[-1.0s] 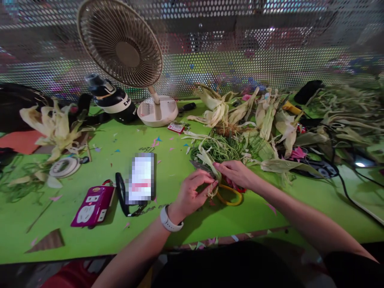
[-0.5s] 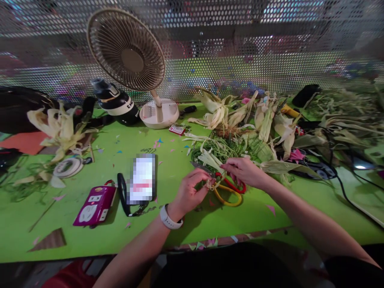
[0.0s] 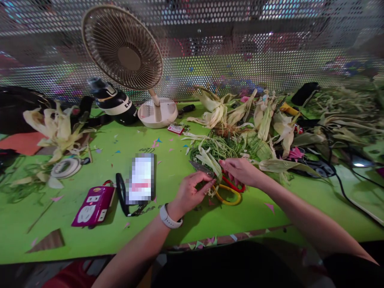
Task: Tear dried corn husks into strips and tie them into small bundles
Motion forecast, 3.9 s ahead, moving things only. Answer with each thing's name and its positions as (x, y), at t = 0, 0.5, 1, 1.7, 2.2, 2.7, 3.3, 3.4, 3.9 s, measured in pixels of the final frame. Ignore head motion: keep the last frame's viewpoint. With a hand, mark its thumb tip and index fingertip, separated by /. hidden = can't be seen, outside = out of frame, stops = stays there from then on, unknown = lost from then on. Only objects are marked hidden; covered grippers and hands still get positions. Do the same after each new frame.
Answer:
small pale corn husk bundle: (214, 167) (213, 167) (211, 162) (209, 170) (210, 143) (214, 114) (207, 138) stops
left hand: (214, 184)/(214, 183) (213, 184)/(214, 183) (204, 173)/(203, 174) (215, 187)/(210, 192) (186, 175)/(186, 160) (216, 144)/(213, 147) (218, 149)/(217, 150) (219, 149)/(217, 151) (215, 152)/(217, 151)
right hand: (219, 163)/(230, 174) (222, 167)/(231, 175) (223, 169)/(228, 177) (211, 176)/(223, 186) (206, 160)/(213, 170) (215, 125)/(220, 137) (213, 133)/(212, 137) (212, 135)/(211, 137) (208, 138)/(215, 140)

